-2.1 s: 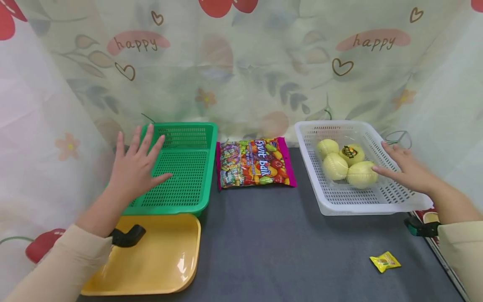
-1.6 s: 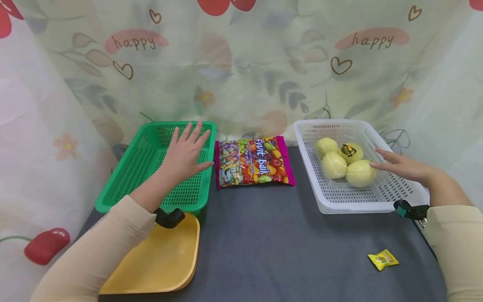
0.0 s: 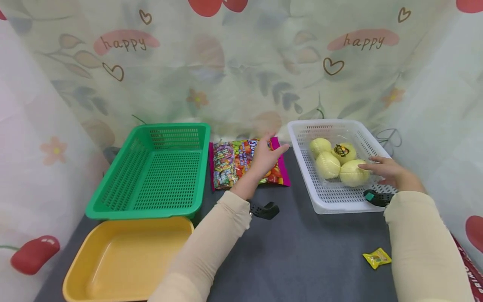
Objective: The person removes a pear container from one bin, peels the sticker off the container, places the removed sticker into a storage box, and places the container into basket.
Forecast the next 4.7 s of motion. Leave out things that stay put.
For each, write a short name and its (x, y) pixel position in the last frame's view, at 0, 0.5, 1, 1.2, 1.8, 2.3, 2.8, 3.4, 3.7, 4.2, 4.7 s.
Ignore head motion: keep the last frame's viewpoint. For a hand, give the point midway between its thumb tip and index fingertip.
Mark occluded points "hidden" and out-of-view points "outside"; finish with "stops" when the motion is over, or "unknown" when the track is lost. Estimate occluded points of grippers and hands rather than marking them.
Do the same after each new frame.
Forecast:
clear plastic container of pears: (340, 159) (340, 159) (340, 159) (340, 159) (339, 160) (339, 160) (338, 159) (336, 159) (338, 159) (343, 157) (350, 154)
black and yellow sticker: (342, 150) (342, 150) (342, 150) (342, 150) (341, 151) (341, 150) (339, 150) (337, 149) (339, 149) (345, 146) (354, 143)
left hand: (281, 139) (300, 151) (307, 158) (307, 160) (306, 163) (306, 163) (306, 163) (307, 163) (306, 163) (306, 161) (295, 144)
right hand: (360, 161) (360, 161) (361, 162) (361, 162) (358, 162) (358, 162) (357, 162) (358, 160) (361, 158) (368, 155) (381, 155)

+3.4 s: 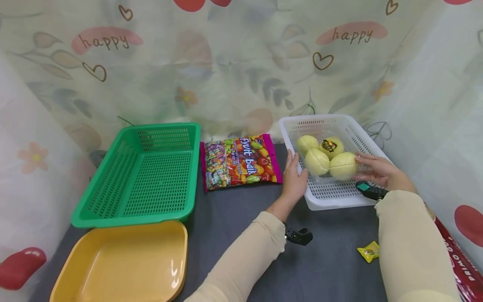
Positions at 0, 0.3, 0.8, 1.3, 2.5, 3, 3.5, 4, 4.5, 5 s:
clear plastic container of pears: (328, 155) (330, 155) (335, 153) (342, 149) (321, 153) (305, 154) (287, 164) (275, 191) (264, 208) (260, 218)
black and yellow sticker: (329, 145) (331, 145) (336, 142) (345, 139) (325, 140) (308, 140) (289, 149) (274, 176) (264, 195) (260, 206)
left hand: (299, 160) (299, 160) (299, 158) (286, 141) (279, 128) (259, 132) (240, 153) (227, 190) (220, 211) (219, 222)
right hand: (349, 154) (353, 153) (359, 150) (372, 149) (356, 141) (350, 138) (334, 144) (313, 161) (301, 177) (295, 187)

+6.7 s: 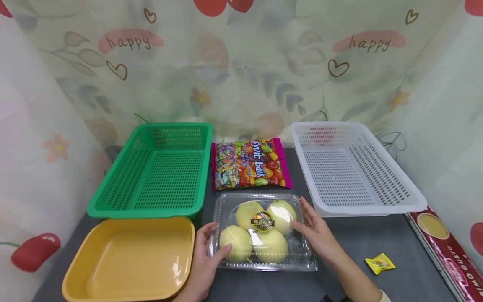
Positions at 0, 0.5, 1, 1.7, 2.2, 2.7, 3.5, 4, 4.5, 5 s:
right hand: (294, 206) (292, 207) (288, 206) (277, 203) (266, 203) (263, 208) stops

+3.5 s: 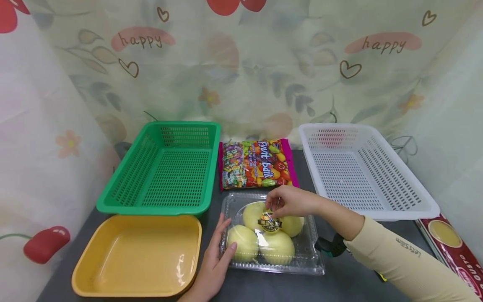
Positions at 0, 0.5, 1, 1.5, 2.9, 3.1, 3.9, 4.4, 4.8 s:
black and yellow sticker: (269, 221) (269, 222) (269, 222) (269, 222) (270, 221) (270, 222) (270, 221) (268, 209) (264, 210)
right hand: (268, 212) (270, 212) (270, 212) (270, 212) (269, 211) (269, 210) (269, 210) (271, 198) (267, 199)

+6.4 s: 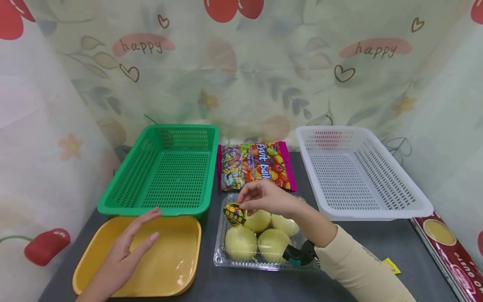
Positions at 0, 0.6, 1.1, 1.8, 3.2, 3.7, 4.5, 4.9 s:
black and yellow sticker: (235, 214) (209, 222) (192, 223) (175, 229) (143, 243) (144, 249) (140, 256) (145, 256)
left hand: (164, 219) (108, 220) (101, 228) (106, 229) stops
right hand: (240, 204) (215, 211) (200, 212) (184, 216) (152, 230) (154, 236) (149, 241) (149, 242)

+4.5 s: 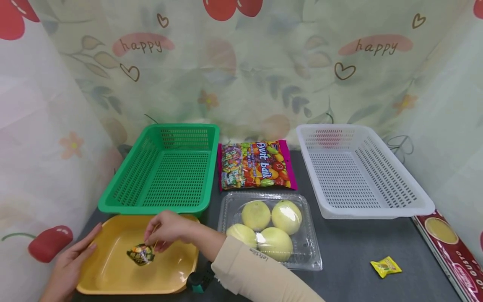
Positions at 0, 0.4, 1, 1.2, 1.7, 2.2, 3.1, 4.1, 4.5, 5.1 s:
black and yellow sticker: (140, 254) (146, 254) (139, 258) (148, 263) (159, 271) stops
left hand: (105, 229) (106, 228) (106, 228) (106, 228) (106, 229) (106, 228) (117, 215) (179, 210) (203, 211) (225, 217)
right hand: (150, 239) (149, 240) (149, 243) (148, 243) (140, 241) (143, 236) (203, 215) (283, 210) (300, 214) (304, 218)

